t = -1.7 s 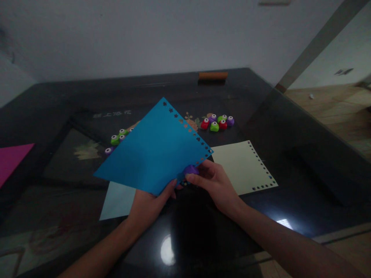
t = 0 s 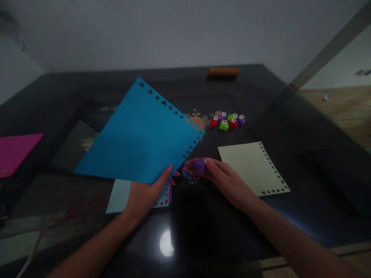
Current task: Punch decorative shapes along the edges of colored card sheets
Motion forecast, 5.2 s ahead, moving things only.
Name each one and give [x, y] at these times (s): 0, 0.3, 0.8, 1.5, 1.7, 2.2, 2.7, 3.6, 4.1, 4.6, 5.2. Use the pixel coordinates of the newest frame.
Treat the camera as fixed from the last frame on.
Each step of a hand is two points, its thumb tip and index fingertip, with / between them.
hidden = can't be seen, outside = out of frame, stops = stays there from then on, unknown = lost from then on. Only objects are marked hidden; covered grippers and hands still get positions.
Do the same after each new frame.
bright blue card sheet: [140, 136] [141, 136] [144, 136] [145, 137] [147, 138] [154, 134] [154, 133] [157, 137] [167, 143] [180, 152] [185, 152]
purple craft punch: [200, 165] [199, 169] [200, 170] [199, 170] [199, 170] [203, 162] [210, 160] [241, 124] [240, 129] stops
left hand: [170, 167]/[174, 177] [171, 167]/[174, 177] [171, 167]/[174, 176] [172, 168]/[174, 176] [172, 168]/[174, 178] [171, 164]/[171, 170] [169, 162]/[169, 171] [170, 165]/[169, 179] [178, 171]/[175, 186] [190, 183]/[184, 195] [191, 183]/[186, 198]
right hand: [204, 159]/[190, 163] [202, 162]/[189, 167] [199, 166]/[194, 168] [196, 171]/[193, 170] [197, 171]/[194, 169] [201, 168]/[197, 152] [204, 171]/[202, 150] [235, 130]/[235, 120] [240, 133]/[240, 126] [238, 133]/[239, 125] [235, 132]/[242, 127]

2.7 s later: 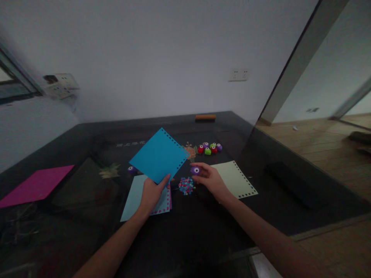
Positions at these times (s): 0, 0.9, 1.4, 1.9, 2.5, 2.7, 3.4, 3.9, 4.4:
bright blue card sheet: [161, 157] [163, 158] [168, 163] [176, 169] [179, 168] [179, 168] [187, 170] [190, 169] [226, 166]
purple craft punch: [195, 171] [215, 149] [219, 153] stops
left hand: [169, 175]/[169, 183] [171, 176]/[169, 187] [176, 181]/[174, 195] [184, 187]/[181, 200] [184, 188]/[182, 202] [184, 188]/[182, 200] [181, 183]/[178, 192] [179, 179]/[176, 190] [209, 201]/[211, 204]
right hand: [192, 178]/[191, 165] [213, 153]/[212, 147] [220, 157]/[219, 152] [218, 156]/[218, 150] [215, 156]/[220, 152] [216, 153]/[220, 150] [203, 165]/[206, 166] [204, 163]/[211, 165] [239, 162]/[238, 161]

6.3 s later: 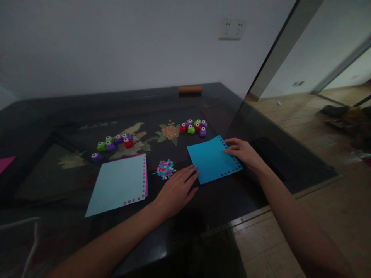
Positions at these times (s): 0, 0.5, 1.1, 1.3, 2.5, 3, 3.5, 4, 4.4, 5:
left hand: [196, 188]/[201, 174] [195, 189]/[200, 174] [195, 189]/[200, 174] [195, 188]/[200, 174] [116, 160]/[124, 156] [108, 165]/[114, 162] [124, 173]/[122, 158] stops
right hand: [223, 151]/[223, 143] [227, 149]/[228, 143] [227, 150]/[226, 145] [226, 149]/[225, 146] [228, 144]/[228, 146] [192, 144]/[191, 143] [134, 169]/[136, 155] [134, 169]/[136, 154] [138, 160]/[136, 153] [139, 154]/[134, 155]

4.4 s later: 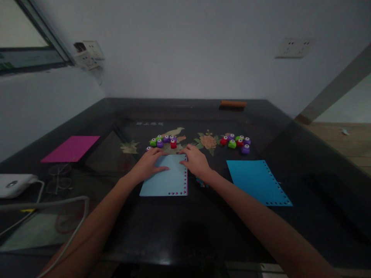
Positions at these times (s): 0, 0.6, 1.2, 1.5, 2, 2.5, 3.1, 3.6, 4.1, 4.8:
pale blue card sheet: [166, 175] [165, 176] [165, 174] [170, 163] [185, 157] [197, 158] [202, 161] [203, 160] [210, 154] [212, 152]
left hand: [168, 168]/[168, 156] [168, 168]/[167, 156] [158, 151]/[158, 146] [161, 150]/[161, 145] [175, 161]/[174, 166] [183, 167]/[182, 173] [189, 173]/[189, 178] [187, 171]/[186, 177] [147, 145]/[149, 144] [153, 152]/[151, 148]
right hand: [181, 161]/[180, 155] [183, 156]/[179, 156] [181, 157]/[179, 155] [188, 147]/[187, 146] [204, 139]/[203, 136] [211, 173]/[207, 174] [209, 178]/[206, 176] [209, 177]/[207, 176] [212, 172]/[210, 171] [215, 170]/[213, 170]

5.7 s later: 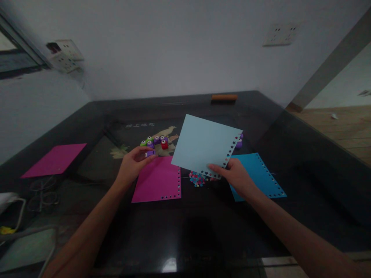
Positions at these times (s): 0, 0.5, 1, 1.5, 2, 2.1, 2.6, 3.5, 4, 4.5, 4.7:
pale blue card sheet: [206, 146] [207, 145] [207, 144] [208, 140] [205, 150] [205, 148] [201, 153] [196, 149] [200, 151] stops
purple craft punch: [150, 154] [169, 174] [176, 172] [186, 183] [187, 186] [187, 186] [187, 185] [188, 179] stops
left hand: [156, 157]/[153, 151] [177, 180]/[174, 172] [180, 176]/[183, 168] [191, 194]/[191, 178] [191, 195]/[190, 182] [191, 196]/[191, 182] [193, 195]/[192, 183] [190, 182]/[189, 185] [193, 183]/[191, 183] [192, 181]/[192, 177] [191, 180]/[192, 176]
right hand: [209, 166]/[207, 165] [209, 165]/[208, 166] [209, 164]/[207, 165] [207, 169]/[208, 173] [205, 174]/[206, 177] [205, 174]/[206, 177] [205, 175]/[205, 175] [199, 176]/[198, 177] [197, 175]/[199, 165] stops

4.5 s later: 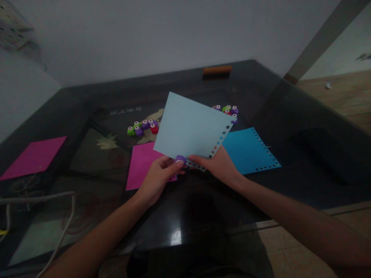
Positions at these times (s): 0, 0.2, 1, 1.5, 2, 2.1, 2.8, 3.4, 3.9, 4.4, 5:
right hand: [189, 156]/[189, 144] [189, 157]/[189, 144] [189, 156]/[189, 143] [189, 156]/[189, 143] [190, 156]/[188, 144] [190, 156]/[189, 144] [189, 157]/[188, 145] [190, 155]/[188, 147] [189, 156]/[188, 145] [188, 157]/[187, 146] [185, 165]/[185, 152]

